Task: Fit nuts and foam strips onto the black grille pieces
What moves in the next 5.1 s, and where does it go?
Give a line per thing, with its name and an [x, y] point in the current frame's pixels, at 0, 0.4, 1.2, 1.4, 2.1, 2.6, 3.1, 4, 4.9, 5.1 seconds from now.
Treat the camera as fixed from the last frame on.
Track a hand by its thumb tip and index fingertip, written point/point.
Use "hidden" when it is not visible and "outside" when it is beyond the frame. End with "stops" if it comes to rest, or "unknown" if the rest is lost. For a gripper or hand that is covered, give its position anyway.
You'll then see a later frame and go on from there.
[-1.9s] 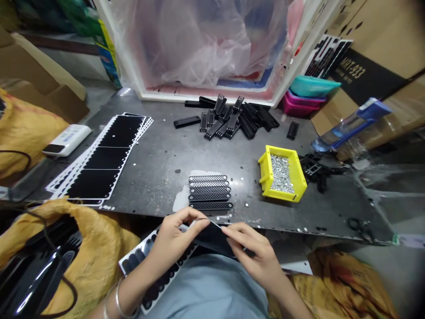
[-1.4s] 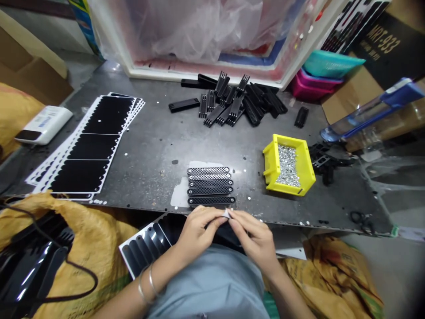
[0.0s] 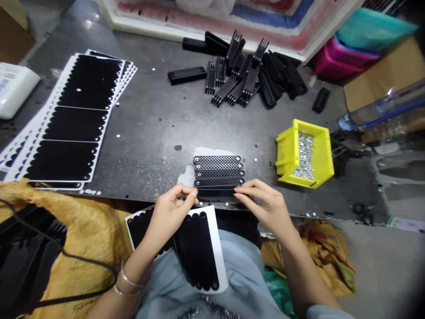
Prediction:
white backing sheet of black foam strips: [186, 244] [186, 244] [192, 228] [190, 222] [190, 222] [190, 222] [190, 222] [188, 225] [194, 218] [194, 218]
black foam strip: hidden hidden [298, 232] [259, 197] [216, 185] [213, 183] [216, 184] stops
black foam strip: hidden hidden hidden hidden hidden hidden hidden [267, 213] [216, 175] [215, 175]
left hand: [197, 193]/[195, 200] [198, 194]/[193, 189] [244, 205]/[246, 198] [224, 204]/[225, 194] [186, 187]/[190, 185] [194, 182]/[194, 188] [192, 180]/[191, 186] [230, 223]/[239, 224] [195, 174]/[194, 180] [195, 173]/[193, 179]
right hand: [237, 195]/[231, 191] [240, 203]/[238, 189] [318, 225]/[317, 221] [256, 198]/[253, 185] [213, 191]/[206, 186] [216, 191]/[209, 183] [238, 182]/[233, 181] [269, 209]/[272, 201] [232, 176]/[227, 172] [238, 172]/[234, 172]

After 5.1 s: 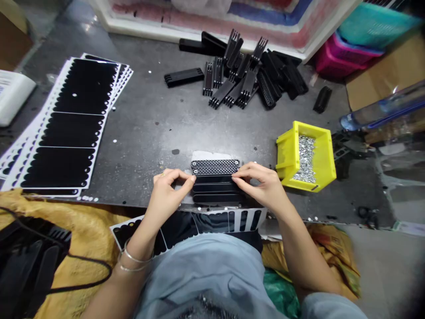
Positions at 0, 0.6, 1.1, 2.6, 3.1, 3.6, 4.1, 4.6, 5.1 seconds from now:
white backing sheet of black foam strips: [193, 224] [185, 230] [195, 229] [218, 229] [211, 231] [201, 222] stops
black foam strip: hidden hidden hidden hidden hidden [204, 165] [203, 166] [212, 165] [227, 163]
left hand: [193, 178]/[192, 184] [216, 224]/[225, 221] [188, 180]/[190, 178] [231, 233]/[237, 217] [221, 216]/[220, 218] [186, 160]/[192, 161] [192, 162]/[194, 164] [191, 161]/[192, 163] [221, 203]/[222, 157]
right hand: [237, 178]/[233, 177] [234, 223]/[225, 221] [218, 181]/[208, 171] [266, 223]/[256, 221] [271, 264]/[267, 246] [201, 168]/[195, 169] [202, 171]/[197, 169] [230, 163]/[226, 165] [263, 182]/[254, 171]

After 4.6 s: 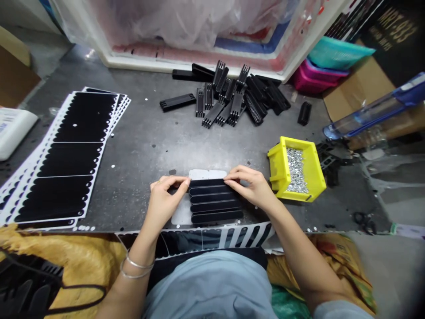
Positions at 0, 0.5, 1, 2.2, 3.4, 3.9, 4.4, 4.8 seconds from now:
white backing sheet of black foam strips: [199, 239] [199, 239] [199, 239] [184, 244] [193, 251] [193, 251] [182, 251] [191, 247]
set of five black grille pieces: [214, 200] [221, 197] [203, 197] [213, 193] stops
black foam strip: [209, 183] [223, 180] hidden hidden hidden hidden hidden hidden
black foam strip: hidden hidden hidden [258, 216] [211, 213] [213, 211] stops
left hand: [188, 181]/[190, 183] [220, 221]/[217, 175] [207, 236]/[178, 176] [243, 226]/[253, 225] [189, 213]/[192, 216] [191, 213]/[191, 220] [223, 241]/[233, 237] [234, 246]/[248, 242]
right hand: [226, 181]/[222, 183] [258, 198]/[249, 187] [201, 226]/[192, 173] [273, 220]/[265, 213] [206, 223]/[198, 219] [231, 214]/[226, 209] [253, 234]/[247, 223] [275, 240]/[276, 234]

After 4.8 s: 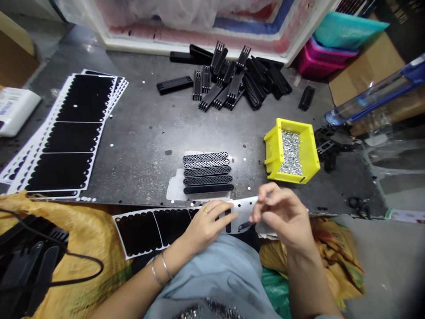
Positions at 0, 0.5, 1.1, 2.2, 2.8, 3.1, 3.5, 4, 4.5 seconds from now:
black foam strip: [247, 226] [199, 183] [205, 182] stops
black foam strip: hidden hidden hidden [227, 180] [201, 175] stops
left hand: [224, 221]/[236, 218] [181, 182]/[184, 185] [184, 182]/[182, 187] [197, 201]/[201, 195] [183, 172]/[184, 177] [182, 173]/[183, 177] [185, 173]/[184, 178] [182, 178]/[183, 180] [205, 218]/[217, 213]
right hand: [259, 211]/[259, 204] [193, 186]/[188, 187] [223, 180]/[218, 180] [226, 184]/[215, 172] [190, 177]/[187, 179] [190, 178]/[187, 180] [207, 175]/[203, 171] [229, 178]/[222, 176] [262, 209]/[252, 201]

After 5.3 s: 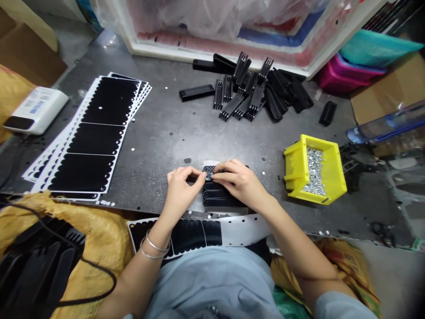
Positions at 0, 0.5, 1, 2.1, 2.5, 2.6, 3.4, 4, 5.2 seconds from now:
white backing sheet of black foam strips: [202, 233] [202, 233] [206, 235] [213, 231] stops
set of five black grille pieces: [222, 189] [222, 189] [222, 189] [222, 189] [222, 189] [222, 189] [229, 186] [226, 190] [231, 190]
black foam strip: [218, 177] [224, 176] [229, 175] [229, 175] [229, 175] [229, 175] [229, 175] hidden hidden
black foam strip: hidden hidden hidden [222, 171] [216, 170] [217, 170] [234, 167] hidden hidden
left hand: [204, 174]/[203, 180] [204, 173]/[202, 179] [206, 221]/[214, 219] [203, 174]/[207, 171] [202, 166]/[206, 169] [205, 167]/[205, 170] [220, 168]/[222, 165] [239, 172]/[251, 175] [250, 178]/[255, 164]
right hand: [216, 179]/[208, 181] [246, 176]/[240, 176] [228, 231]/[217, 229] [219, 175]/[213, 175] [212, 171]/[207, 173] [214, 173]/[209, 174] [265, 175]/[257, 173] [263, 183]/[254, 182] [275, 187]/[271, 189]

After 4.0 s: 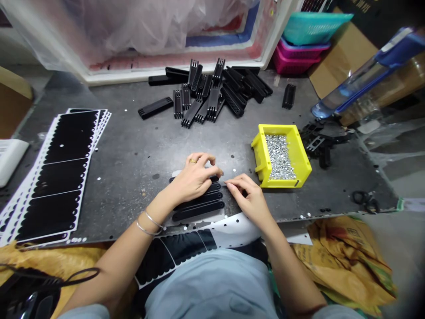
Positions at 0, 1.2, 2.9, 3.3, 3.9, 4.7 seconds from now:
black grille piece: hidden hidden hidden hidden [165, 174] [175, 187]
handful of black plastic pieces: [195, 107] [195, 107] [195, 107] [189, 113] [190, 162] [215, 173]
left hand: [206, 178]/[220, 178] [214, 183]/[217, 168] unknown
right hand: [230, 184]/[224, 185] [240, 186]/[238, 189] outside [165, 112]/[171, 102] [189, 184]/[173, 170] [214, 196]/[206, 191]

